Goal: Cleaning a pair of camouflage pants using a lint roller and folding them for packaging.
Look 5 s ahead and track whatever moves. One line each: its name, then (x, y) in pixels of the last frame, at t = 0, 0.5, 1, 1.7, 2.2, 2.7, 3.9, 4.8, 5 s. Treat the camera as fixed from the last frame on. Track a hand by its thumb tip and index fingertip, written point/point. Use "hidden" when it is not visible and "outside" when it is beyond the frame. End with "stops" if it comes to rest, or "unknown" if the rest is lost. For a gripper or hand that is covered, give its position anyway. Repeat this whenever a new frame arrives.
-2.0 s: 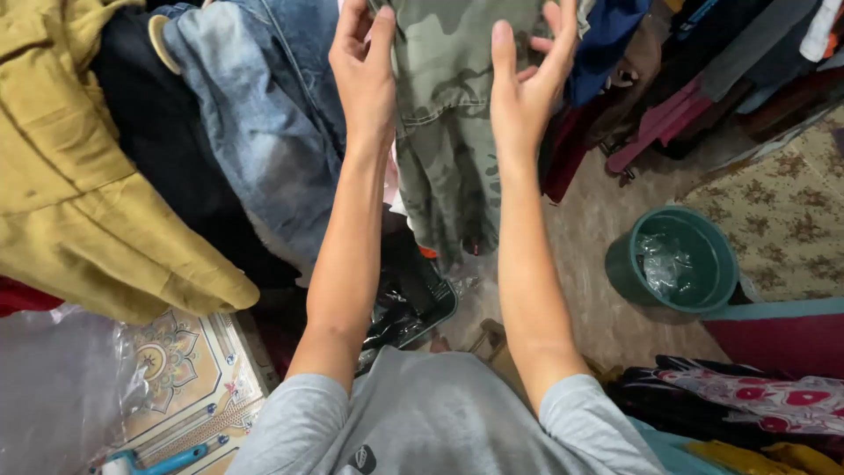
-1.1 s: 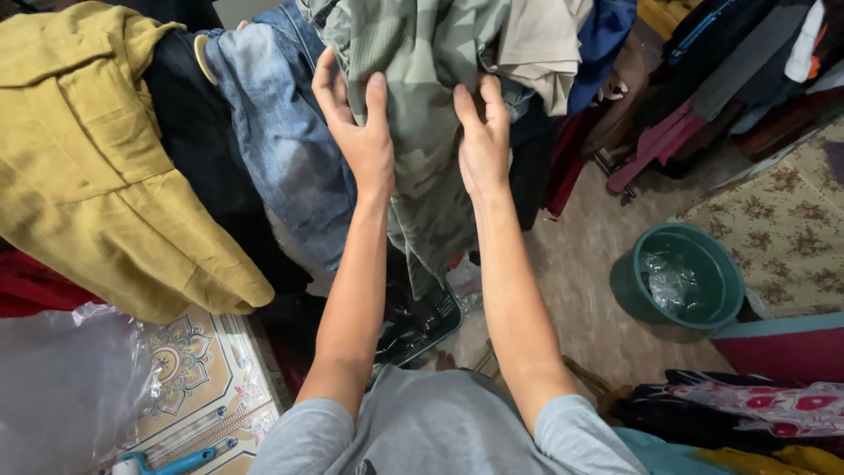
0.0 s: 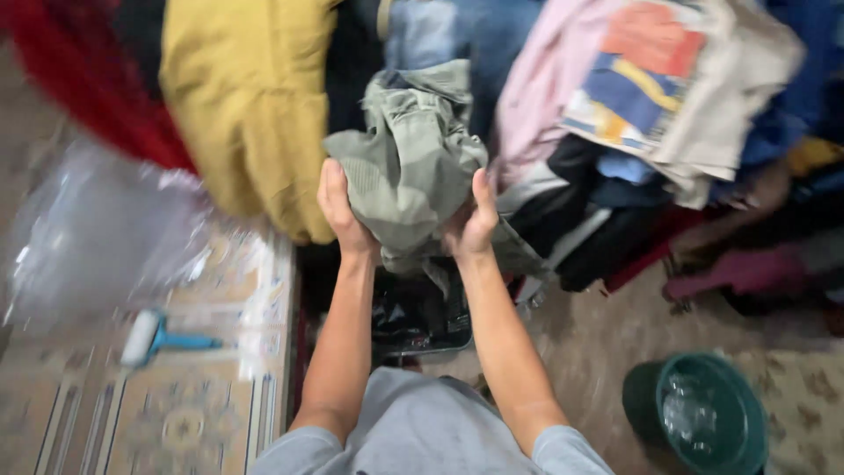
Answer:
camouflage pants: (411, 165) (262, 217) (82, 326) (49, 421) (44, 473) (145, 437) outside outside outside
left hand: (339, 162)/(360, 180) (142, 248)/(174, 229) (132, 355)/(21, 327) outside outside outside outside outside outside
right hand: (480, 176)/(463, 151) (342, 205)/(329, 190) (103, 268)/(110, 287) (144, 382)/(101, 361) outside (177, 362)/(169, 340) (65, 444)/(115, 448) (112, 383)/(78, 389) (89, 376)/(63, 386)

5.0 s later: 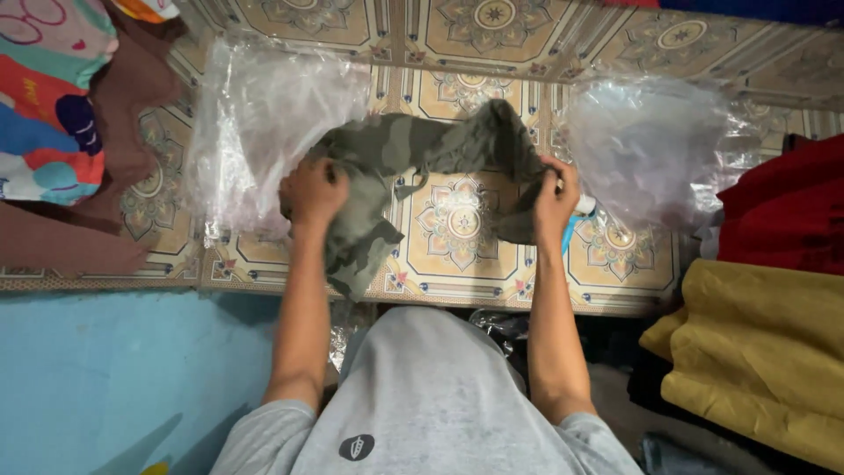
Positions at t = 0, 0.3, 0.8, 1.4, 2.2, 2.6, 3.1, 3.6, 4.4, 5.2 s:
camouflage pants: (389, 165) (412, 178) (399, 166) (412, 174) (384, 156) (376, 148) (367, 148) (391, 141) (402, 148) (393, 148)
left hand: (339, 171)/(330, 165) (421, 186)/(416, 135) (320, 112)/(326, 96) (320, 96)/(313, 67) (414, 208)/(409, 181) (354, 213)/(344, 201) (294, 102)/(289, 80) (332, 125)/(323, 112) (358, 194)/(354, 186) (332, 102)/(331, 87)
right hand: (549, 173)/(541, 158) (579, 169)/(570, 165) (646, 166)/(643, 156) (593, 146)/(603, 119) (469, 197)/(473, 177) (431, 200)/(432, 191) (347, 228)/(360, 193) (512, 151)/(510, 148) (480, 184)/(480, 164) (426, 174)/(429, 157)

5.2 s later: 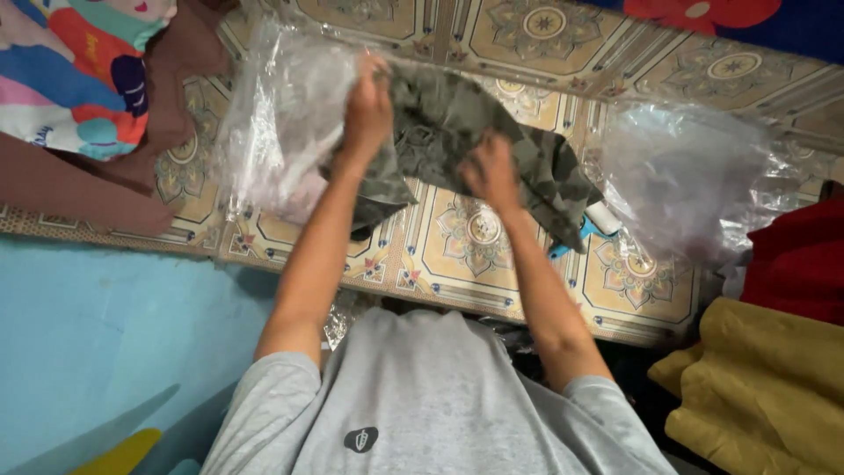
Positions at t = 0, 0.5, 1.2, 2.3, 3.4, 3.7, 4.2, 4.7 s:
camouflage pants: (435, 139) (448, 148) (427, 191) (446, 149) (425, 194) (423, 183) (424, 184) (428, 193)
left hand: (382, 83)/(385, 67) (405, 101)/(412, 90) (401, 89)/(403, 88) (385, 161)/(384, 157) (388, 131)/(390, 119) (486, 212)/(494, 167) (466, 161)/(493, 141) (426, 126)/(426, 100)
right hand: (462, 170)/(468, 152) (483, 211)/(482, 198) (541, 184)/(540, 183) (472, 223)/(472, 206) (565, 180)/(571, 187) (507, 174)/(523, 177) (542, 194)/(575, 157) (611, 181)/(604, 160)

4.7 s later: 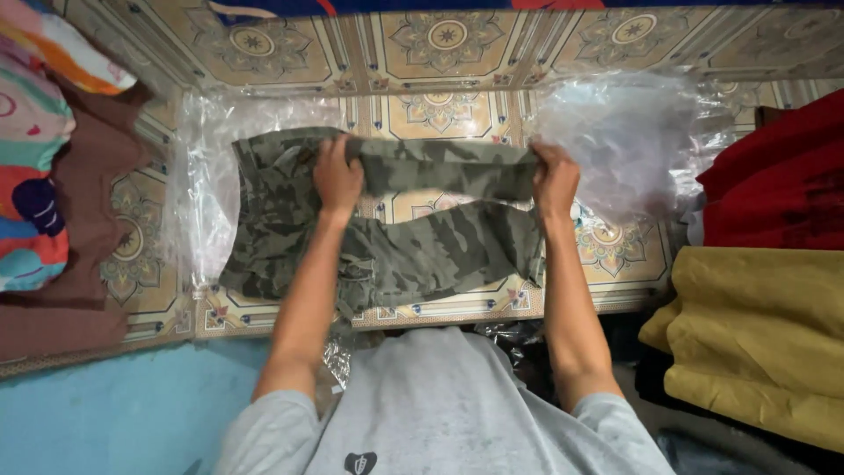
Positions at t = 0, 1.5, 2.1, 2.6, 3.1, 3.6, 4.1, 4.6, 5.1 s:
blue-handled lint roller: hidden (522, 193) (510, 167) (512, 151) (472, 150) (470, 167) (518, 193) (455, 153) (463, 159)
left hand: (356, 162)/(349, 137) (465, 235)/(470, 206) (465, 244)/(472, 213) (458, 237)/(470, 215) (381, 188)/(390, 172) (374, 182)/(369, 173) (361, 172)/(330, 153) (381, 204)/(381, 202) (406, 199)/(409, 182)
right hand: (543, 164)/(529, 146) (526, 213)/(529, 193) (506, 183)/(511, 171) (513, 175)/(517, 153) (476, 193)/(479, 153) (480, 220)/(485, 176) (543, 227)/(534, 193) (474, 185)/(476, 163) (484, 193)/(487, 171)

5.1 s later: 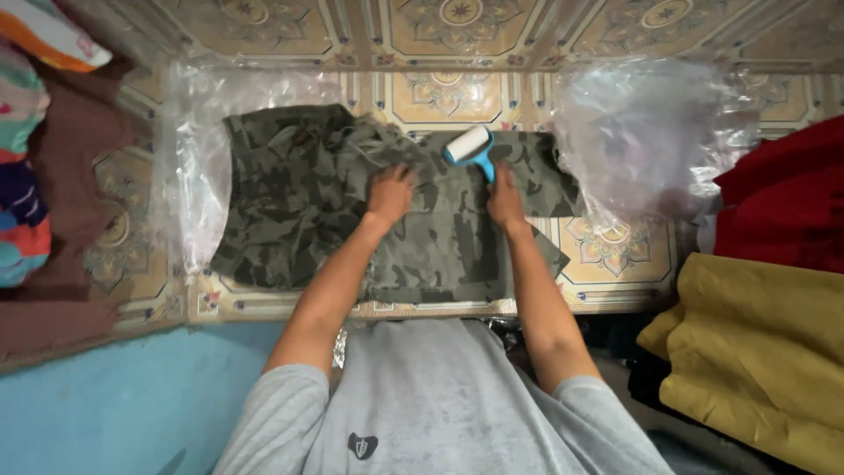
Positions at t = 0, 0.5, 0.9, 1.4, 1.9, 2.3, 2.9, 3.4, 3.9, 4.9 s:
blue-handled lint roller: (472, 150) (508, 188) (451, 168) (433, 160) (423, 161) (490, 170) (432, 154) (401, 128) (434, 188) (441, 187)
left hand: (410, 189)/(415, 171) (419, 200)/(405, 167) (401, 197)/(398, 177) (394, 217)/(397, 202) (392, 198)/(393, 195) (421, 206)/(425, 198) (398, 208)/(375, 178) (387, 204)/(379, 181) (365, 205)/(368, 195) (339, 199)/(342, 196)
right hand: (491, 186)/(495, 163) (531, 208)/(527, 186) (463, 193)/(469, 178) (443, 189)/(448, 173) (447, 193)/(443, 165) (521, 207)/(516, 184) (446, 186)/(448, 162) (417, 163)/(415, 133) (465, 192)/(453, 181) (466, 201)/(470, 187)

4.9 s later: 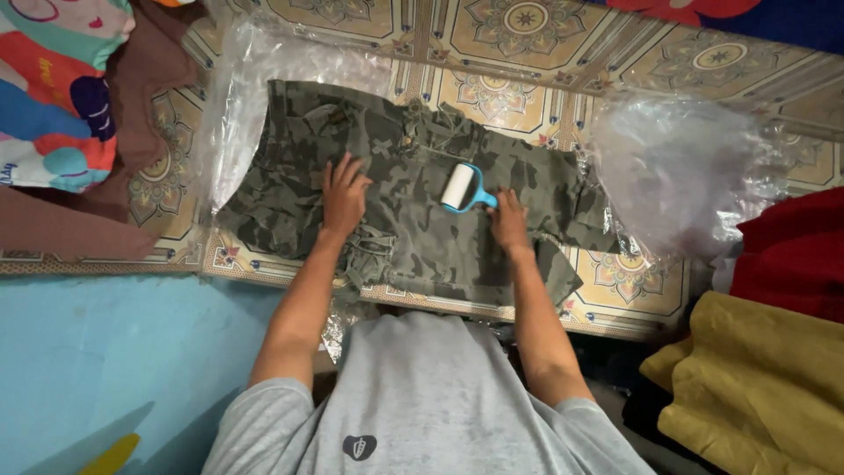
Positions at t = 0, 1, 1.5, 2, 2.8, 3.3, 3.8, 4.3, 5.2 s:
blue-handled lint roller: (466, 190) (458, 190) (465, 131) (425, 166) (379, 177) (414, 164) (428, 143) (460, 153) (369, 167)
left hand: (365, 183)/(368, 181) (404, 197)/(401, 186) (422, 196)/(424, 173) (410, 213)/(415, 207) (350, 199)/(334, 174) (364, 204)/(358, 185) (361, 190)/(369, 184) (386, 207)/(388, 201) (342, 199)/(326, 189)
right hand: (488, 207)/(494, 194) (483, 212)/(471, 192) (471, 163)/(475, 135) (443, 181)/(431, 161) (408, 185)/(387, 172) (435, 182)/(423, 160) (445, 196)/(451, 153) (493, 188)/(482, 156) (402, 175)/(380, 159)

